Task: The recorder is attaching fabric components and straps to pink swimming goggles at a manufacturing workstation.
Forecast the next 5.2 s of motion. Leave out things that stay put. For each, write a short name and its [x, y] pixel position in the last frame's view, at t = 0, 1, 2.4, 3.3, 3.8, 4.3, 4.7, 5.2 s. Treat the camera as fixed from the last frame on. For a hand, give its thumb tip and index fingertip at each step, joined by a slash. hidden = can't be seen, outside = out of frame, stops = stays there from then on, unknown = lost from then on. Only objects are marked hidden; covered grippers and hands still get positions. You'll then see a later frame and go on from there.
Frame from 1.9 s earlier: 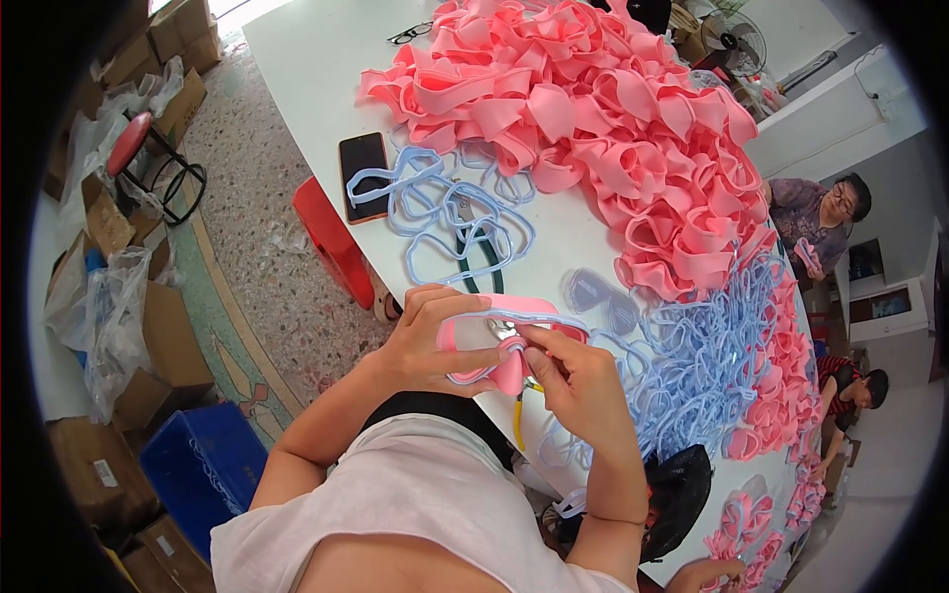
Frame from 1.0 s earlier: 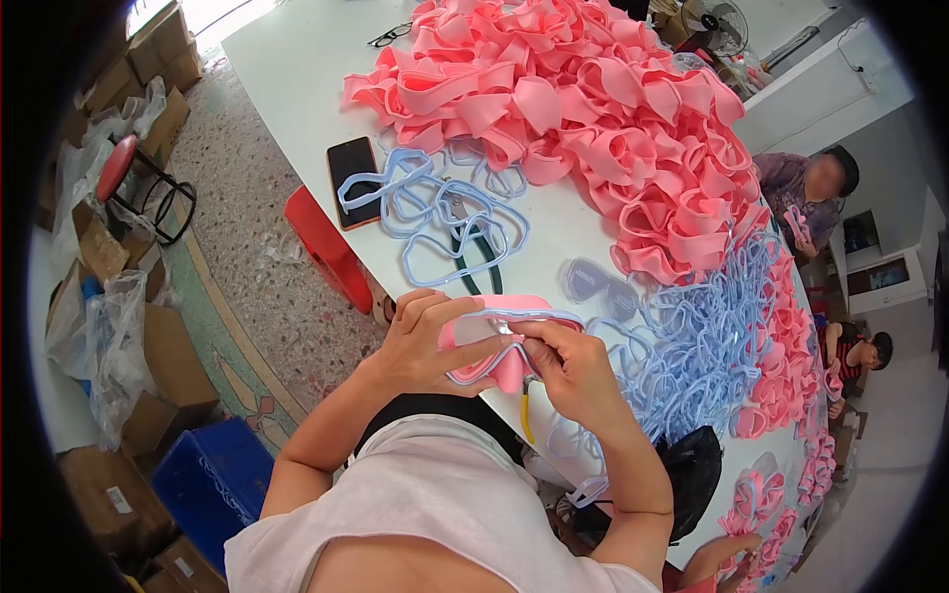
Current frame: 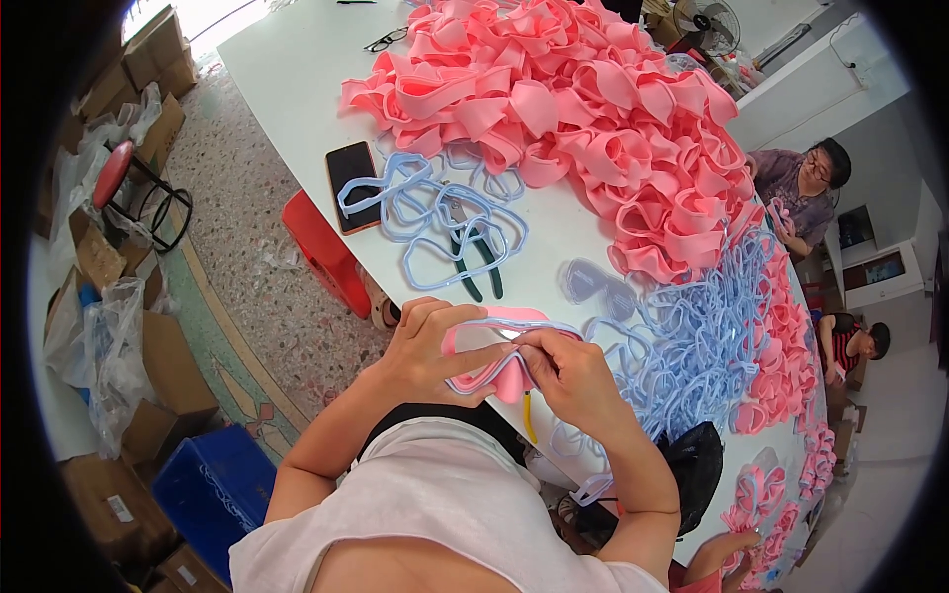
pink goggle mask with blue inner rim: [504, 350] [501, 337] [481, 304] [506, 315] [518, 345] [504, 308] stops
clear goggle lens: hidden hidden [588, 280] [505, 311] [513, 336] [503, 302] stops
left hand: [486, 377]/[505, 349] [475, 368]/[487, 335] [469, 327]/[435, 265] [503, 352]/[471, 303] [503, 378]/[477, 361] [495, 351]/[455, 267] [503, 319]/[508, 304] [454, 294]/[475, 278]
right hand: [521, 352]/[521, 341] [565, 337]/[585, 301] [606, 289]/[613, 275] [535, 332]/[519, 292] [535, 323]/[538, 290] [538, 315]/[536, 294] [531, 309]/[536, 295] [529, 302]/[532, 286]

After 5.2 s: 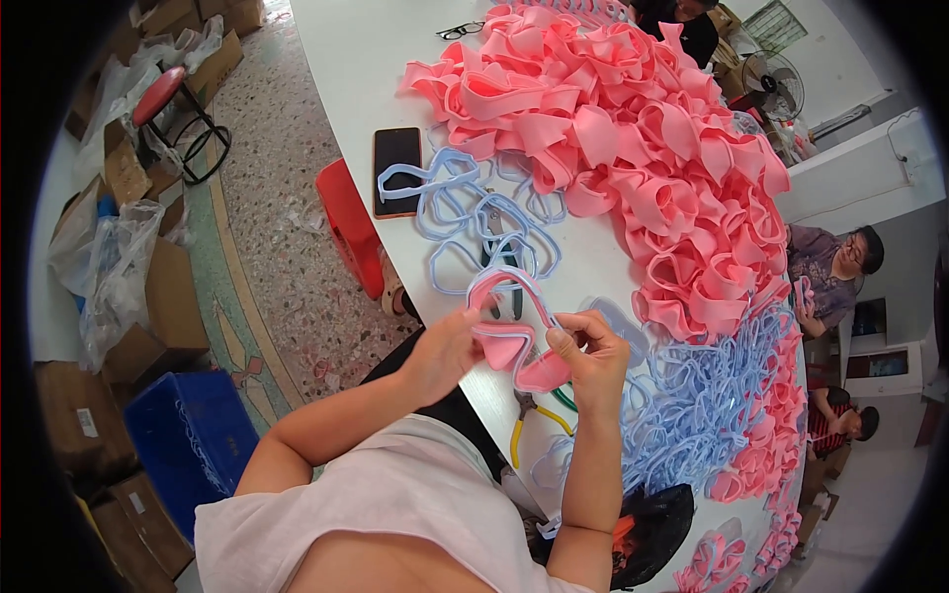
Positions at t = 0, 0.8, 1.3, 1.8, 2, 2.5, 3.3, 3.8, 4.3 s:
pink goggle mask with blue inner rim: [516, 329] [518, 327] [516, 310] [498, 336] [497, 331] [505, 351] [512, 363] [515, 366] [518, 370]
clear goggle lens: [517, 322] [520, 318] [520, 303] [502, 325] [502, 319] [508, 339] [513, 348] [515, 352] [521, 356]
left hand: [477, 308]/[500, 295] [495, 312]/[503, 274] [486, 292]/[487, 252] [470, 359]/[496, 308] [469, 352]/[486, 298] [480, 369]/[499, 321] [492, 378]/[487, 342] [494, 382]/[480, 336] [485, 383]/[499, 341]
right hand: [549, 333]/[555, 317] [559, 343]/[572, 316] [556, 341]/[573, 335] [560, 360]/[569, 341] [541, 401]/[563, 361] [559, 352]/[560, 327] [531, 352]/[538, 323] [529, 341]/[535, 331] [531, 346]/[534, 337]

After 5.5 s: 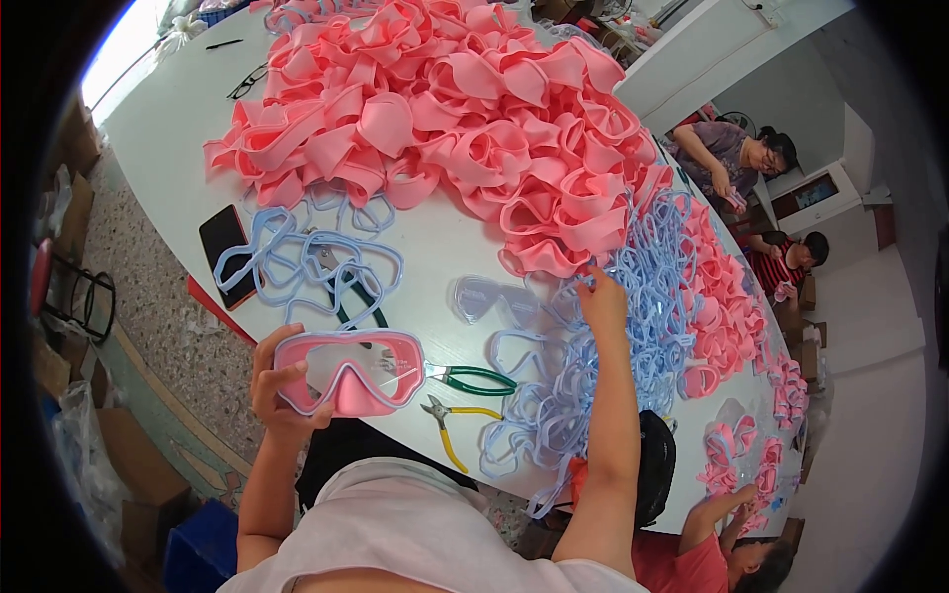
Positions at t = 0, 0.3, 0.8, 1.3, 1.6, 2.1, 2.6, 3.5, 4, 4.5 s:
pink goggle mask with blue inner rim: [348, 372] [348, 376] [382, 392] [376, 413] [381, 425] [381, 393] [381, 398] [337, 349] [303, 362] [312, 389]
clear goggle lens: [348, 360] [347, 364] [380, 385] [370, 404] hidden hidden hidden hidden hidden hidden
light blue outer goggle frame: hidden [623, 278] [383, 380] [376, 412] [381, 431] [390, 401] [384, 406] [338, 362] [307, 377] [312, 405]
green-handled silver pliers: [451, 375] [451, 375] [451, 375] [451, 375] [451, 375] [451, 375] [451, 375] [451, 375] [435, 363] [361, 384]
left hand: [336, 398]/[303, 362] [339, 400]/[303, 364] [391, 418]/[331, 371] [385, 440]/[322, 397] [374, 443]/[354, 441] [388, 421]/[377, 382] [382, 421]/[378, 393] [317, 375]/[311, 351] [292, 390]/[284, 367] [307, 413]/[301, 391]
right hand: [580, 281]/[587, 277] [617, 271]/[624, 262] [447, 405]/[427, 370] [407, 388]/[411, 370] [410, 423]/[403, 395] [412, 411]/[394, 384] [404, 417]/[391, 388] [480, 380]/[475, 352] [494, 367]/[488, 351] [460, 341]/[433, 308]

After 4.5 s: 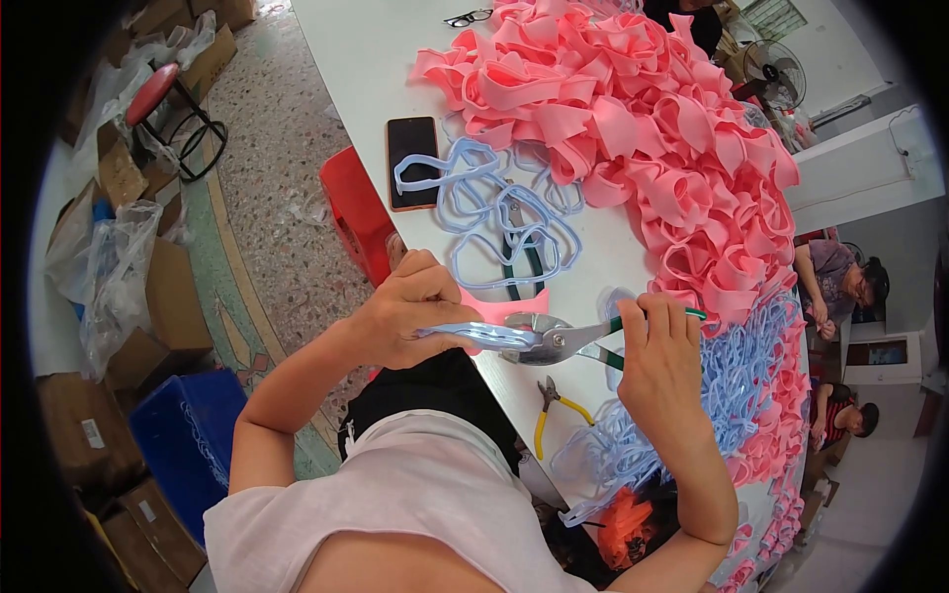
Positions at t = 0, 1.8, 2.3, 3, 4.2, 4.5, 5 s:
pink goggle mask with blue inner rim: [486, 323] [507, 327] [496, 288] [515, 287] [494, 278] [501, 280] [522, 318]
clear goggle lens: hidden hidden [502, 279] hidden [478, 277] [482, 280] [510, 314]
light blue outer goggle frame: [477, 338] [506, 332] [496, 291] [510, 290] [483, 282] [488, 283] [514, 321]
green-handled silver pliers: [581, 339] [621, 342] [638, 318] [616, 329] [576, 349] [564, 355] [613, 386]
left hand: [464, 343]/[477, 320] [482, 341]/[487, 313] [483, 277]/[479, 261] [495, 292]/[484, 271] [456, 213]/[467, 195] [456, 210]/[471, 195] [494, 244]/[509, 222]
right hand: [633, 340]/[629, 304] [664, 331]/[670, 333] [660, 351]/[659, 309] [654, 352]/[656, 330] [613, 371]/[612, 349] [580, 371]/[588, 359] [570, 334]/[565, 323]

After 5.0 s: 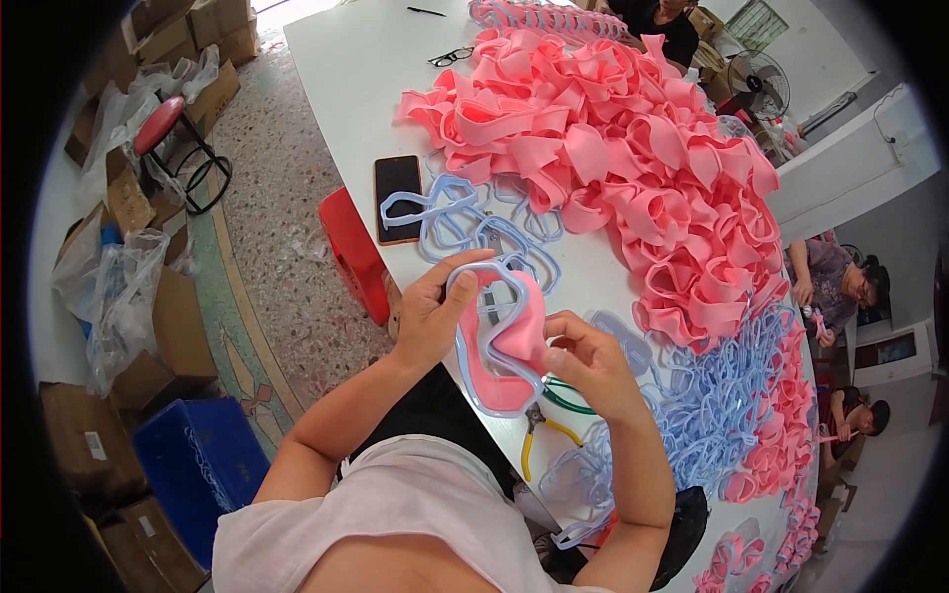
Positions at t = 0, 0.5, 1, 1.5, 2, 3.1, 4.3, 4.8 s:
pink goggle mask with blue inner rim: [497, 337] [503, 338] [479, 301] [486, 303] [499, 319] [524, 310] [515, 285] [480, 266]
clear goggle lens: [485, 334] [491, 334] [468, 304] [474, 310] hidden hidden hidden hidden
light blue outer goggle frame: [489, 339] [495, 342] [471, 305] [477, 311] [492, 338] [524, 328] [517, 295] [484, 274]
green-handled silver pliers: [549, 390] [549, 390] [549, 390] [549, 390] [549, 390] [549, 390] [549, 390] [535, 374]
left hand: [468, 269]/[484, 249] [466, 275]/[483, 254] [421, 278]/[439, 250] [428, 298]/[432, 262] [482, 347]/[497, 317] [492, 343]/[495, 319] [504, 305]/[503, 284] [472, 281]/[461, 267]
right hand: [541, 350]/[539, 342] [529, 332]/[552, 325] [474, 348]/[512, 326] [490, 351]/[520, 332] [504, 353]/[524, 341] [543, 335]/[546, 317] [568, 322]/[587, 298] [566, 392]/[565, 377]

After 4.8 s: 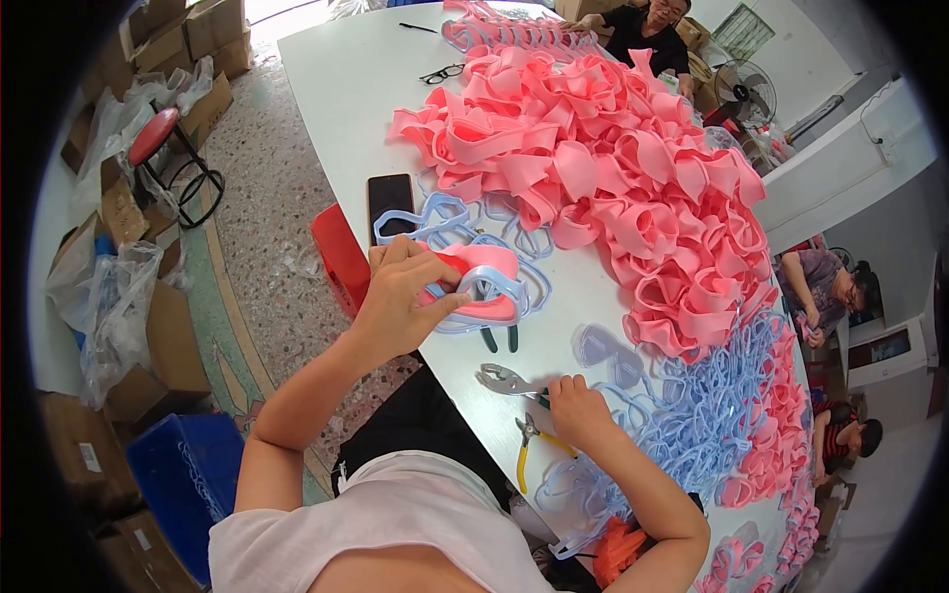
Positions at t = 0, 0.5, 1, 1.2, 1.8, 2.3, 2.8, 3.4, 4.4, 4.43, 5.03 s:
pink goggle mask with blue inner rim: [472, 285] [453, 287] [455, 290] [460, 291] [457, 259] [468, 256] [469, 254] [479, 296] [472, 323] [473, 324] [486, 324]
light blue outer goggle frame: [476, 292] [463, 303] [465, 310] [467, 303] [463, 261] [473, 260] [475, 259] [489, 312] [466, 326] [466, 327] [478, 326]
green-handled silver pliers: [528, 388] [569, 321] [565, 321] [567, 317] [565, 315] [548, 318] [541, 317] [574, 310] [561, 324] [556, 323] [546, 325]
left hand: [464, 299]/[453, 286] [453, 311]/[444, 293] [453, 316]/[450, 299] [453, 313]/[448, 296] [453, 270]/[442, 262] [462, 271]/[446, 261] [465, 274]/[446, 265] [476, 318]/[475, 301] [457, 292]/[462, 277] [459, 294]/[464, 278] [466, 303]/[470, 285]
right hand: [559, 406]/[558, 391] [623, 349]/[614, 305] [624, 323]/[621, 308] [622, 323]/[624, 315] [587, 359]/[592, 315] [571, 362]/[579, 331] [568, 361]/[577, 335] [620, 301]/[623, 276] [618, 329]/[612, 308] [614, 332]/[607, 309] [597, 337]/[595, 325]

